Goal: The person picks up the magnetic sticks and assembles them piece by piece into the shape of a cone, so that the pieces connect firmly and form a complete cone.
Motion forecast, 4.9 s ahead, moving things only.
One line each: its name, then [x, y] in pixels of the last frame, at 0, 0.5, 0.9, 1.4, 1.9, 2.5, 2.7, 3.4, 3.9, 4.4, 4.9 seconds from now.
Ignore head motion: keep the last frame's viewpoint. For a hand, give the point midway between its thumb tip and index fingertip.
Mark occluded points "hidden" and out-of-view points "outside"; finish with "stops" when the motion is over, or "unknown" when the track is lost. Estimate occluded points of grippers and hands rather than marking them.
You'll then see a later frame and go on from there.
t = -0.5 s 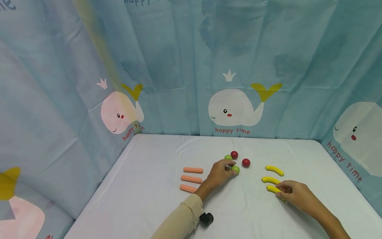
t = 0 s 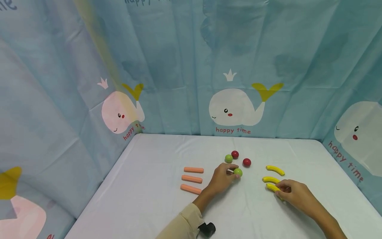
green magnetic ball: [238, 173] [238, 177] [237, 179] [238, 181] [239, 184] [240, 188] [241, 189] [242, 189] [241, 190] [241, 189] [245, 193]
curved yellow magnetic stick: [276, 190] [273, 187] [268, 186] [265, 187] [260, 190] [256, 192] [255, 193] [252, 201] [250, 202] [244, 204] [242, 199]
left hand: [236, 173] [236, 178] [236, 180] [236, 182] [237, 185] [239, 190] [239, 191] [238, 191] [237, 193] [239, 197] [237, 197]
right hand: [274, 192] [269, 190] [265, 187] [261, 189] [258, 192] [253, 195] [252, 196] [248, 200] [245, 192] [240, 192] [242, 195]

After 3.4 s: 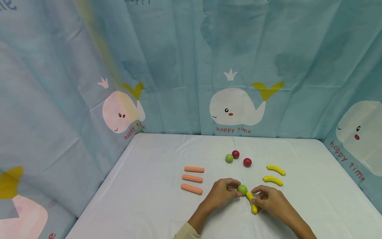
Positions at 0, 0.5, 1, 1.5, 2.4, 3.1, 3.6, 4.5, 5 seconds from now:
green magnetic ball: [242, 189] [242, 190] [242, 189] [245, 193] [244, 195] [244, 197] stops
curved yellow magnetic stick: [252, 201] [251, 202] [245, 204] [242, 199] [243, 199] hidden hidden hidden hidden
curved yellow magnetic stick: [273, 179] [273, 179] [273, 179] [273, 179] [273, 179] [273, 179] [270, 179] [270, 184] [265, 187]
left hand: [239, 191] [237, 193] [239, 197] [238, 197] [241, 196] [242, 199] stops
right hand: [249, 200] [246, 191] [241, 192] [243, 195] [244, 197] [266, 179] [270, 178] [268, 185] [262, 186]

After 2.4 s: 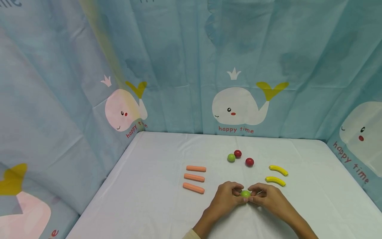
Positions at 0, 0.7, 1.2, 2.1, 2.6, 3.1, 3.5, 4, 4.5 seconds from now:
curved yellow magnetic stick: [245, 199] hidden hidden hidden hidden hidden hidden [243, 202] [237, 204]
curved yellow magnetic stick: [276, 180] [276, 180] [273, 179] [273, 184] [268, 187] [260, 188] [257, 188] [255, 188] [254, 187]
left hand: [244, 196] [244, 199] [244, 199] [244, 199] [245, 200] [246, 200] [246, 201] [244, 202] [230, 205]
right hand: [246, 197] [268, 180] [272, 179] [270, 185] [264, 186] [256, 185] [253, 185] [253, 187] [251, 189]

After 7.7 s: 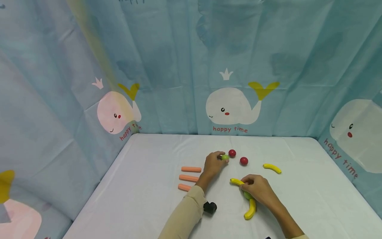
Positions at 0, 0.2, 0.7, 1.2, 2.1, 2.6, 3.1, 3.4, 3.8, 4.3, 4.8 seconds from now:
green magnetic ball: [247, 195] [247, 195] [247, 194] [247, 194] [246, 195] [247, 195] [246, 195] [247, 196] [251, 201] [248, 206] [241, 208]
green magnetic ball: [225, 158] [224, 159] [223, 167] [225, 175] [228, 178] [228, 179] [227, 179] [229, 179] [236, 179] [245, 182] [251, 187]
curved yellow magnetic stick: [252, 210] [252, 210] [251, 209] [250, 209] [247, 210] [247, 210] [247, 209] [247, 209] [241, 210] [235, 209] [228, 206]
curved yellow magnetic stick: [239, 183] [239, 182] [240, 181] [241, 180] [240, 181] [240, 180] [235, 179] [242, 185] [249, 191] [253, 195] [252, 202]
left hand: [223, 158] [222, 160] [223, 168] [224, 176] [227, 180] [229, 188] [241, 207] [242, 214] [235, 211] [231, 211] [223, 200]
right hand: [238, 187] [238, 187] [239, 185] [239, 184] [238, 185] [236, 183] [224, 180] [225, 180] [232, 180] [242, 183] [246, 189]

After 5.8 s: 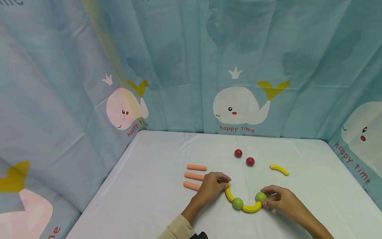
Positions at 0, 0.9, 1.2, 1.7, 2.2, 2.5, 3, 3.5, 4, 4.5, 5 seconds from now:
green magnetic ball: [261, 198] [260, 198] [258, 199] [252, 200] stops
curved yellow magnetic stick: [229, 193] [227, 187] [225, 188] [220, 186] stops
curved yellow magnetic stick: [279, 169] [279, 169] [279, 169] [278, 169] [277, 172] [277, 173] [270, 177] [263, 181] [260, 186] stops
left hand: [227, 185] [255, 202] [251, 206] [250, 204] stops
right hand: [259, 199] [268, 177] [274, 171] [278, 171] [277, 174] [277, 177] [268, 179] [260, 183] [257, 186] [255, 188] [254, 189]

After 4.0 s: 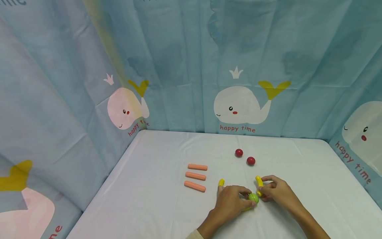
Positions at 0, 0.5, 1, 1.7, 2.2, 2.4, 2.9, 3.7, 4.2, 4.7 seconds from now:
green magnetic ball: hidden hidden hidden [228, 199] [232, 203] [234, 204] [237, 203] stops
curved yellow magnetic stick: [221, 185] [221, 185] [221, 185] [222, 188] [225, 191] [228, 192] stops
curved yellow magnetic stick: [260, 185] [260, 187] [259, 187] [254, 186] [255, 185] [254, 184] [251, 182] stops
left hand: [252, 201] [252, 201] [252, 202] [223, 184] [224, 188] [227, 189] [230, 188] [229, 180] [233, 158] [235, 151]
right hand: [258, 186] [256, 188] [255, 189] [252, 190] [252, 189] [252, 188] [251, 185] stops

